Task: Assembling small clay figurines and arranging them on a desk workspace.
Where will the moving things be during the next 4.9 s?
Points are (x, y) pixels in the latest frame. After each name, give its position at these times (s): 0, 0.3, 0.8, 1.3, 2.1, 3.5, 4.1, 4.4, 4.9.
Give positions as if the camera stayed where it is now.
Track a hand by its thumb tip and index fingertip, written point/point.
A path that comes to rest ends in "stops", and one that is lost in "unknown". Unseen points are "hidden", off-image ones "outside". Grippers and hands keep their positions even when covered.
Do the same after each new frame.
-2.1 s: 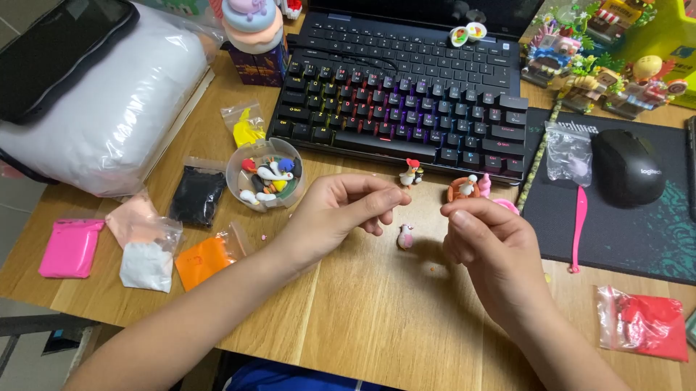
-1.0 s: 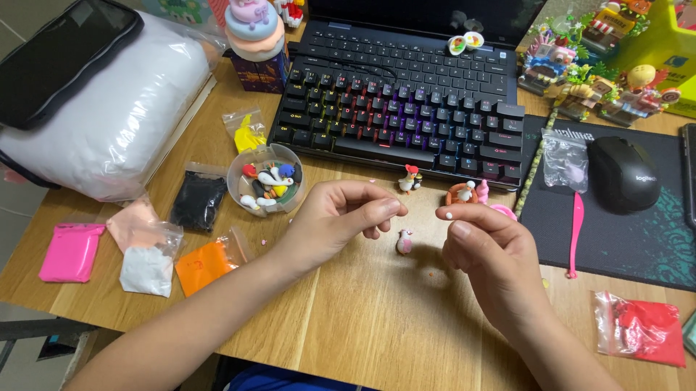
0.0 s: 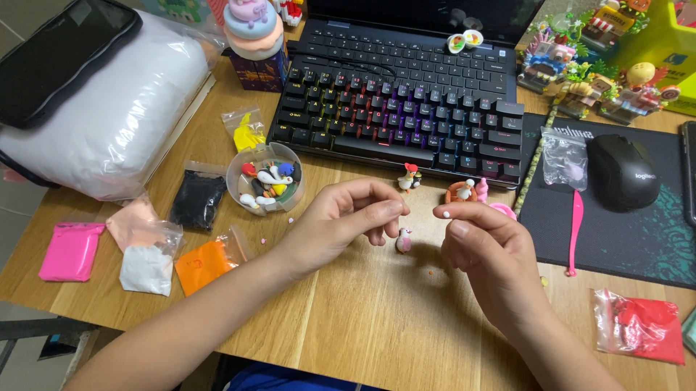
tiny white clay piece: (446, 214) (447, 214) (449, 213) (450, 212) (445, 207) (451, 202) (457, 192) (453, 193) (444, 203)
tiny white clay piece: hidden hidden hidden (404, 205) (412, 200) (413, 217) stops
left hand: (397, 208)/(406, 214) (398, 209)/(406, 215) (403, 219)/(405, 213) (398, 210)/(404, 208) (385, 189)/(413, 202) (404, 223)/(417, 218) stops
right hand: (454, 227)/(438, 214) (457, 226)/(438, 214) (458, 227)/(439, 215) (458, 227)/(442, 213) (456, 223)/(438, 208) (425, 253)/(452, 196) (432, 243)/(456, 186) (433, 243)/(452, 188) (448, 230)/(437, 202)

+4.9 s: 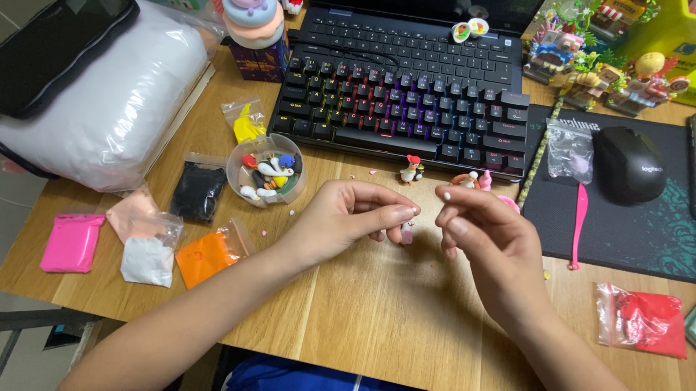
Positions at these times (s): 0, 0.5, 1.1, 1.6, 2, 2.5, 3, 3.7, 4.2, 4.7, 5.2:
tiny white clay piece: (447, 195) (443, 200) (454, 199) (459, 203) (457, 204) (464, 182) (469, 180) (476, 177) (474, 173) (471, 173) (478, 175)
tiny white clay piece: (414, 210) hidden hidden hidden hidden hidden hidden hidden hidden hidden (439, 209)
tiny pale pink clay piece: (372, 172) (372, 172) (372, 172) (382, 174) (382, 172) (401, 191) (430, 220) hidden hidden hidden (365, 184)
left hand: (407, 215)/(419, 213) (402, 200)/(421, 204) (379, 188)/(379, 171) (377, 173)/(364, 176) (372, 167)/(364, 170) (416, 204)/(414, 202) (424, 217)/(414, 215) (379, 182)/(374, 181) (383, 187)/(381, 184) (390, 191)/(394, 185) (424, 224)/(440, 211)
right hand: (451, 224)/(440, 194) (463, 212)/(437, 200) (470, 214)/(447, 199) (470, 223)/(452, 206) (467, 224)/(449, 206) (436, 225)/(467, 179) (436, 219)/(461, 195) (442, 220)/(473, 173) (445, 220)/(470, 170) (444, 219)/(464, 169) (443, 220)/(473, 171)

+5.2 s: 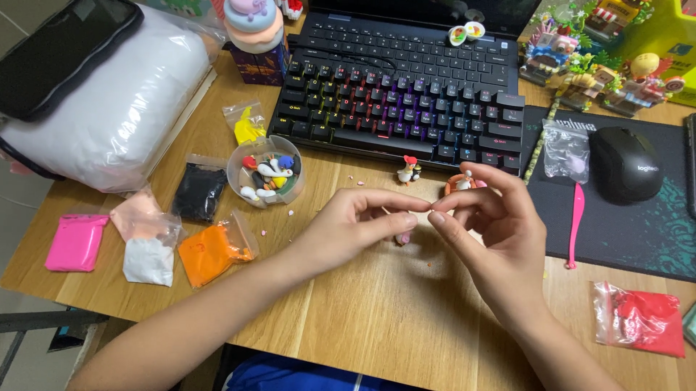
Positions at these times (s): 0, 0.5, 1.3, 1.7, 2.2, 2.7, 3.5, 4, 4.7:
tiny white clay piece: (469, 173) hidden hidden hidden (434, 209) (439, 205) (446, 200) (446, 209) (441, 209)
tiny white clay piece: (431, 206) (427, 211) (424, 210) (427, 211) (421, 213) (415, 213) (412, 206) stops
left hand: (416, 221)/(432, 209) (408, 217)/(429, 215) (404, 206)/(428, 210) (404, 208)/(429, 209) (405, 217)/(425, 215) (410, 217)/(420, 217) (403, 208)/(414, 205) stops
right hand: (435, 217)/(464, 169) (436, 216)/(461, 186) (431, 218)/(450, 196) (436, 222)/(461, 189) (440, 219)/(442, 206) (444, 231)/(453, 201) (455, 216)/(437, 201) (444, 215)/(436, 211) (443, 216)/(434, 211)

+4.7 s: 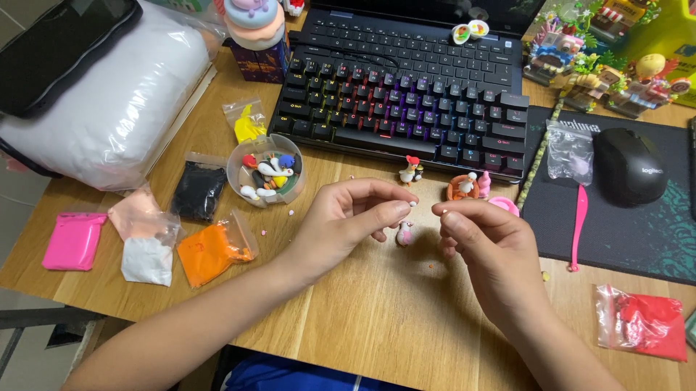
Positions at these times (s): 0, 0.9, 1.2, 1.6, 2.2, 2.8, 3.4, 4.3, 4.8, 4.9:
tiny white clay piece: (445, 211) (447, 209) hidden hidden hidden hidden (449, 215) (454, 207) (457, 203) (456, 199)
right hand: (447, 218)/(438, 213) (446, 218)/(446, 208) (467, 200)/(462, 225) (458, 207)/(454, 200) (458, 204)/(447, 205) (454, 209)/(445, 209) (446, 224)/(450, 213) (458, 213)/(450, 211) (463, 210)/(451, 202) (473, 208)/(449, 199)

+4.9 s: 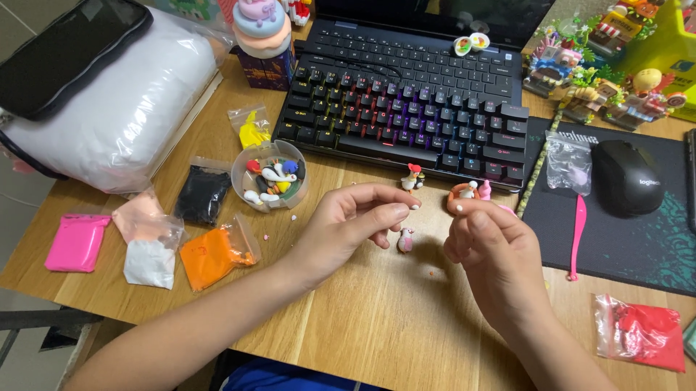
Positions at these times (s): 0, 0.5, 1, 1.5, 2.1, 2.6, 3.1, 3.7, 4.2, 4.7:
right hand: (476, 217)/(452, 208) (480, 210)/(448, 209) (466, 217)/(452, 218) (460, 221)/(453, 216) (462, 221)/(450, 214) (459, 220)/(448, 212) (459, 222)/(451, 217) (465, 220)/(454, 218) (499, 208)/(446, 209) (458, 224)/(445, 212)

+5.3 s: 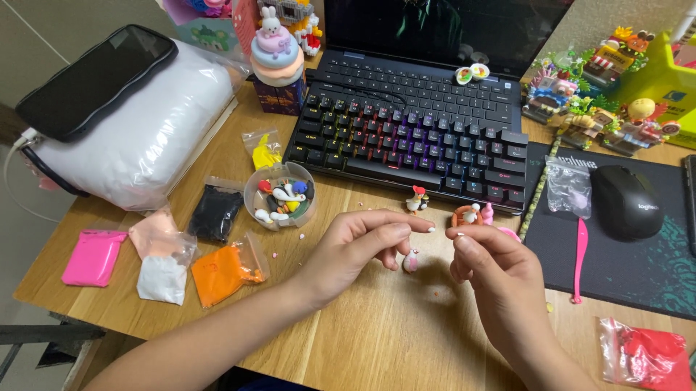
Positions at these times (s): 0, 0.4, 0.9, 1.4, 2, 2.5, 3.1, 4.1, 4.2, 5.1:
right hand: (461, 242)/(450, 238) (464, 242)/(450, 236) (464, 242)/(450, 236) (478, 235)/(451, 233) (471, 236)/(454, 238) (502, 226)/(448, 227) (467, 241)/(447, 230) (484, 232)/(446, 238) (479, 233)/(456, 255) (474, 236)/(440, 240)

